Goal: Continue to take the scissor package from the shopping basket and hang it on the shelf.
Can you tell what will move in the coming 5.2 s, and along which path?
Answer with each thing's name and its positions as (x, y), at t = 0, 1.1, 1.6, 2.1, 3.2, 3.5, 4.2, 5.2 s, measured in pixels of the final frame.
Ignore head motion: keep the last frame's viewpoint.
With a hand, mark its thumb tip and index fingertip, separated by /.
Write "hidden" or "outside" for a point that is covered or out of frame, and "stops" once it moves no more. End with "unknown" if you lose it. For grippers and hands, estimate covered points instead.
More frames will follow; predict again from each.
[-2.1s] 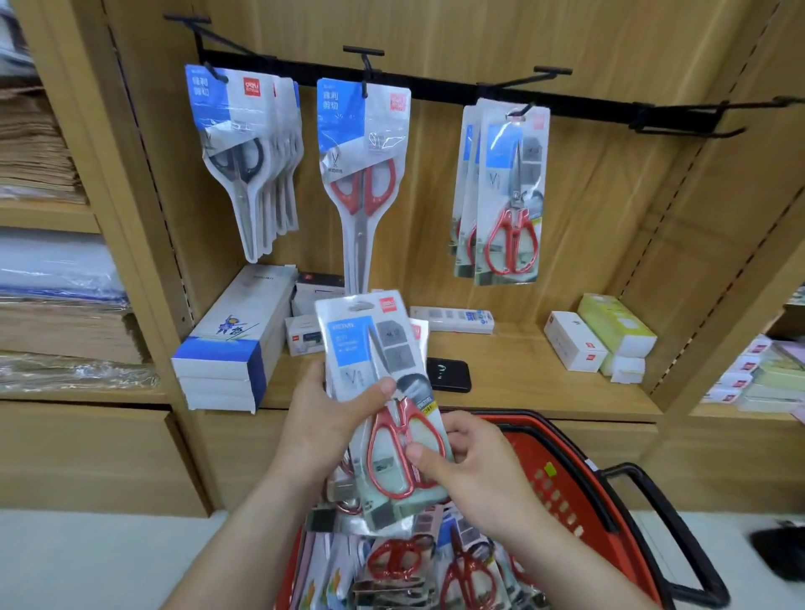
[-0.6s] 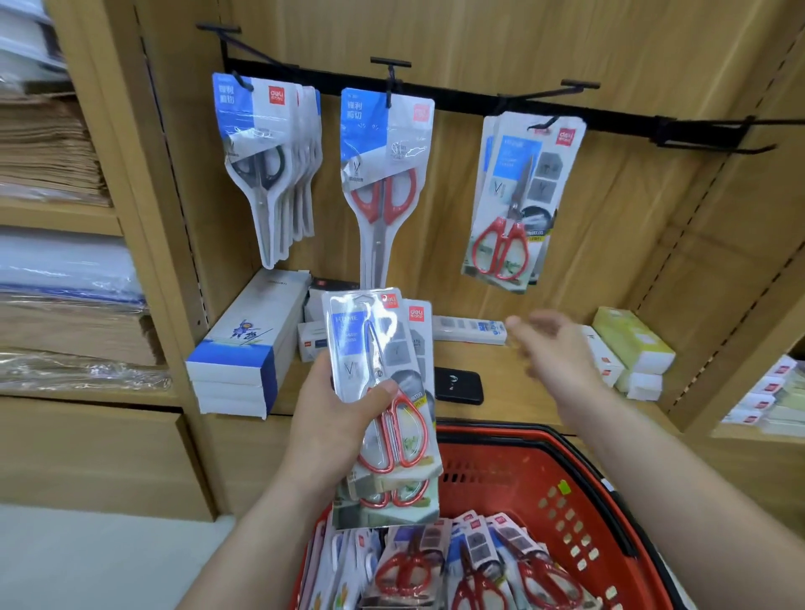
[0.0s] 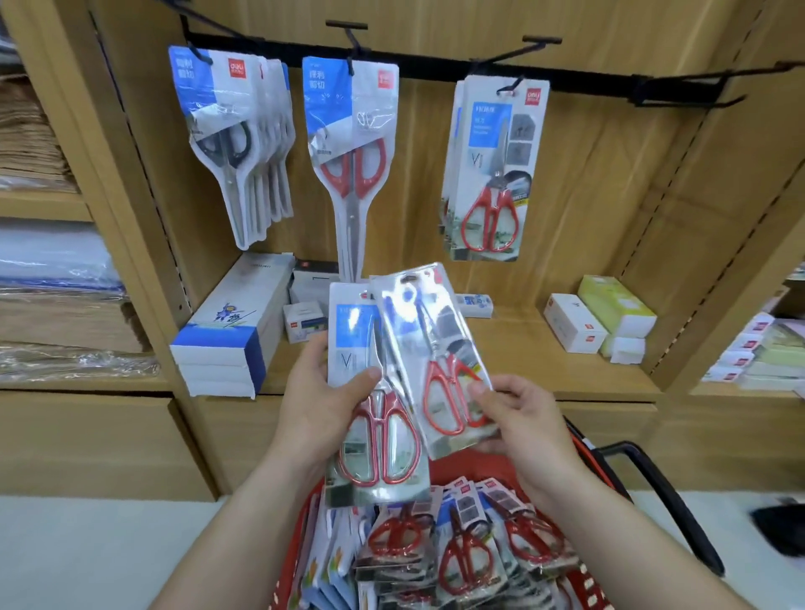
small red scissors package: (435, 358) (689, 190) (686, 186) (653, 184) stops
red scissors package: (371, 396) (545, 311) (537, 309) (543, 306) (529, 168) (506, 165) (491, 231) (491, 231)
left hand: (379, 367)/(360, 336) (536, 291)/(522, 248) (530, 288)/(510, 245) (536, 284)/(512, 242) (437, 275)/(421, 241) (424, 305)/(412, 272) (374, 556)/(358, 516) (421, 540)/(397, 529)
right hand: (471, 385)/(468, 389) (760, 213)/(752, 218) (746, 211)/(737, 221) (664, 256)/(661, 270) (534, 183)/(549, 165) (513, 199)/(543, 182) (472, 536)/(478, 519) (453, 528)/(471, 510)

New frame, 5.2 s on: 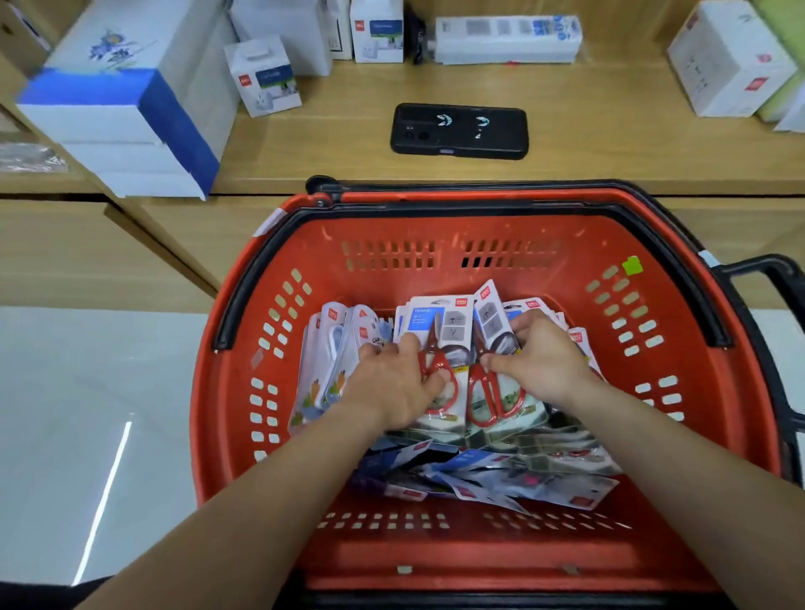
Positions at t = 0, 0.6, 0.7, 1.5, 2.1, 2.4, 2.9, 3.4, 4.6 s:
red scissors package: (499, 365) (507, 376) (505, 375) (544, 391) (587, 397) (669, 395) hidden hidden hidden
red scissors package: (434, 365) (435, 367) (434, 367) (460, 380) (445, 358) (429, 293) (229, 52) hidden hidden
left hand: (442, 369)/(414, 354) (466, 382)/(415, 346) (464, 384)/(415, 346) (481, 411)/(451, 353) (466, 395)/(414, 289) (452, 345)/(391, 200) (376, 190)/outside unknown
right hand: (481, 357)/(506, 338) (484, 361)/(512, 332) (485, 363)/(514, 333) (518, 382)/(513, 350) (531, 400)/(527, 353) (598, 332)/(585, 306) (608, 313)/(600, 226) unknown

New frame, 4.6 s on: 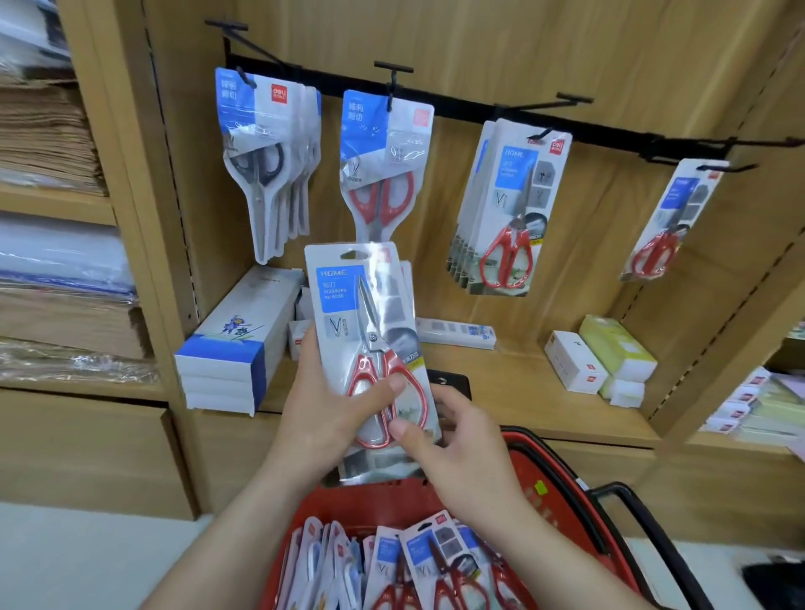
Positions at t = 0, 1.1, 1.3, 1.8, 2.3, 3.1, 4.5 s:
red scissors package: (369, 352) (552, 218) (541, 217) (511, 205) (504, 202) (504, 202) hidden
red scissors package: hidden (366, 359) (368, 359) (370, 362) (371, 360) (417, 338) (514, 201)
small red scissors package: hidden hidden hidden hidden hidden (350, 342) (388, 351)
left hand: (402, 381)/(358, 318) (387, 366)/(343, 301) (391, 366)/(348, 305) (394, 369)/(347, 299) (393, 367)/(355, 305) (373, 363)/(338, 297) (386, 355)/(356, 306)
right hand: (392, 421)/(396, 390) (557, 275)/(568, 269) (553, 268)/(561, 261) (513, 256)/(545, 231) (453, 322)/(450, 322) (415, 380)/(426, 368) (502, 276)/(527, 265)

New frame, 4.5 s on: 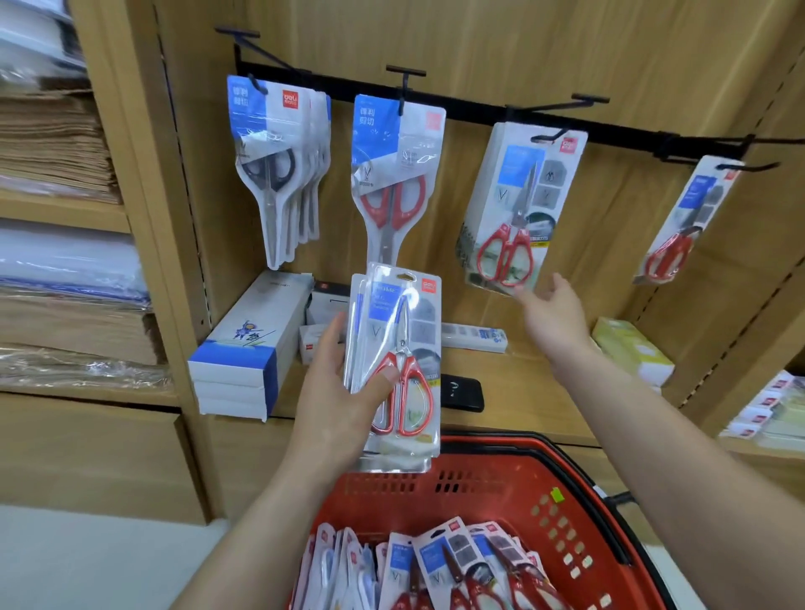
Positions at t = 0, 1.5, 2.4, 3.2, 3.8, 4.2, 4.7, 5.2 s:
small red scissors package: (402, 358) outside (779, 227) outside outside outside outside hidden
small red scissors package: hidden (623, 323) (639, 310) (748, 287) (800, 237) (804, 252) (798, 231) (735, 223)
left hand: (400, 362)/(369, 312) (595, 325)/(592, 293) (613, 310)/(606, 280) (715, 291)/(680, 279) (664, 301)/(639, 269) (675, 296)/(650, 267) (664, 282)/(644, 255) (636, 292)/(617, 263)
right hand: (515, 280)/(539, 268) (764, 268)/(768, 260) (758, 264)/(788, 245) (716, 334)/(725, 312) (760, 290)/(798, 270) (772, 290)/(778, 289) (768, 270)/(776, 267) (724, 251)/(738, 232)

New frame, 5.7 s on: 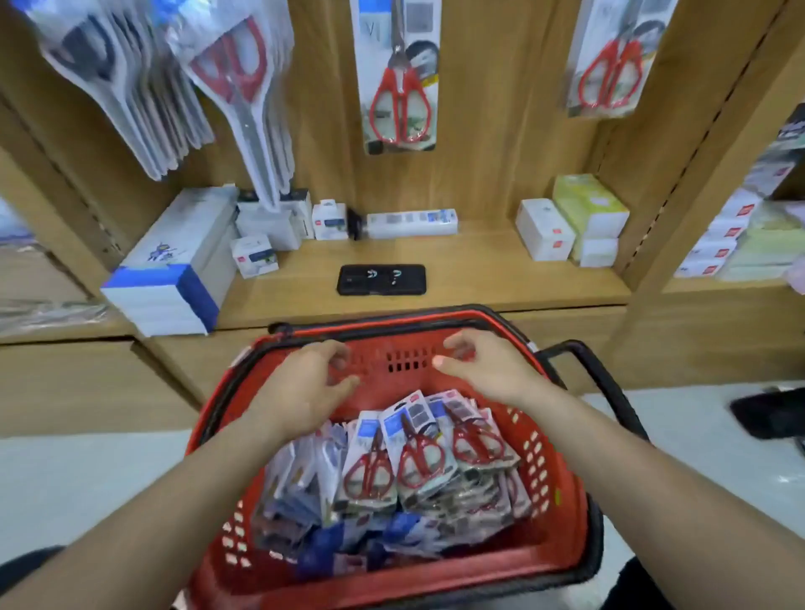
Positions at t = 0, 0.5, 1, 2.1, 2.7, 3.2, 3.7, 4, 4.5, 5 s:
red scissors package: (468, 431) (468, 431) (460, 443) (454, 466) (459, 450) (405, 452) (338, 464) (341, 459) (339, 461) (312, 422)
small red scissors package: hidden hidden hidden hidden hidden hidden (408, 435) (401, 427) (400, 450) (422, 403)
left hand: (357, 377)/(348, 350) (347, 451)/(336, 429) (395, 467)/(353, 448) (388, 446)/(382, 441) (392, 444)/(389, 439) (403, 434)/(400, 425) (349, 454)/(329, 436) (352, 455)/(337, 437) (349, 457)/(333, 440) (325, 418)/(307, 387)
right hand: (432, 364)/(444, 352) (433, 442)/(466, 417) (421, 462)/(469, 446) (430, 462)/(445, 433) (456, 421)/(457, 425) (411, 416)/(430, 444) (431, 438)/(456, 429) (417, 442)/(431, 399) (405, 471)/(417, 428) (443, 417)/(451, 413)

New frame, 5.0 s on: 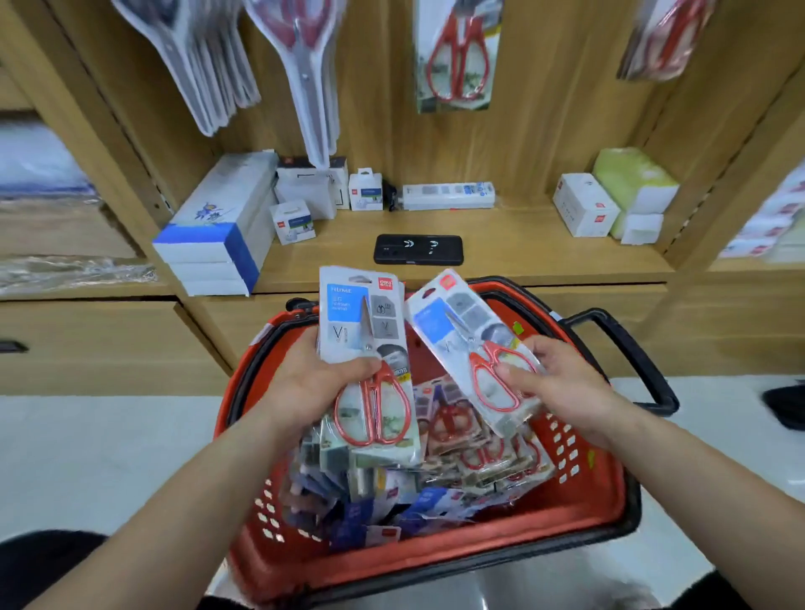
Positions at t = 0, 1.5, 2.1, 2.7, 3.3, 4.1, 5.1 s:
red scissors package: (369, 365) (451, 173) (435, 165) (444, 124) outside outside hidden
red scissors package: hidden hidden hidden (363, 125) (368, 152) (357, 149) outside
small red scissors package: (478, 352) outside outside stops
left hand: (381, 362)/(360, 333) (468, 180)/(442, 132) (452, 170)/(425, 127) (401, 130)/(384, 114) (361, 118)/(343, 99) (357, 121)/(335, 105) (337, 120)/(321, 108)
right hand: (494, 371)/(503, 367) (756, 7)/outside (507, 135)/(506, 140) (445, 144)/(447, 151) (486, 30)/(493, 27) (456, 32)/(514, 16) outside/(515, 2)

